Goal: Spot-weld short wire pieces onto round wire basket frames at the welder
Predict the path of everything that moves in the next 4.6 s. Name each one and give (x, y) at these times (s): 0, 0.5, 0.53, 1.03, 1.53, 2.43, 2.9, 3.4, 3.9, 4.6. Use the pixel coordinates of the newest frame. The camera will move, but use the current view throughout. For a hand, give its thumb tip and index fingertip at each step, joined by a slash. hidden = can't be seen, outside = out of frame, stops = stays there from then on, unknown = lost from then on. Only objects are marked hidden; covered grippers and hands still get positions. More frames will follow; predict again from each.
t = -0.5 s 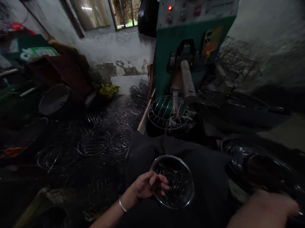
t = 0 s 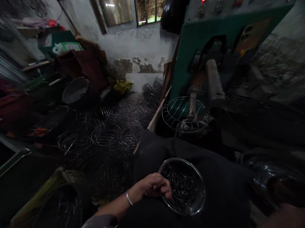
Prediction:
left hand: (161, 176)/(153, 187) (160, 172)/(168, 182) (160, 170)/(171, 178) (238, 219)/(230, 180) (164, 114)/(158, 113) (172, 109)/(168, 113) stops

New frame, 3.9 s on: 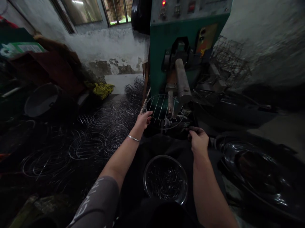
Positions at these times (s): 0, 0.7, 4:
round wire basket frame: (163, 110) (163, 111) (168, 128)
left hand: (154, 112)/(149, 113) (153, 112)/(150, 114) (161, 142)/(158, 134)
right hand: (190, 130)/(190, 129) (178, 124)/(178, 124) (177, 129)/(177, 131)

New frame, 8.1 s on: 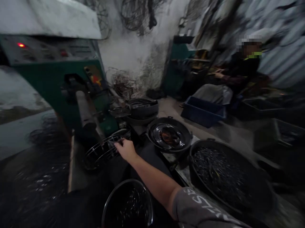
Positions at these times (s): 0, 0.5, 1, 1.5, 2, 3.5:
orange and black work glove: (168, 137) (168, 137) (169, 136) (173, 131) (160, 155) (97, 216)
right hand: (116, 143)/(117, 145) (153, 132)/(152, 133) (171, 142)/(177, 137) (178, 131)/(179, 131) (180, 159)/(179, 154) (110, 225)/(102, 212)

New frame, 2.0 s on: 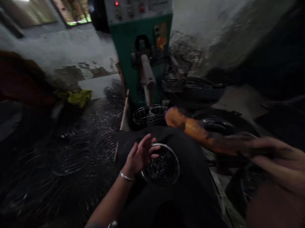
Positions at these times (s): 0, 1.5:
orange and black work glove: (207, 136) (137, 148)
left hand: (136, 142)/(151, 136) (134, 168)/(136, 146)
right hand: (245, 147)/(242, 143) (145, 157)/(141, 147)

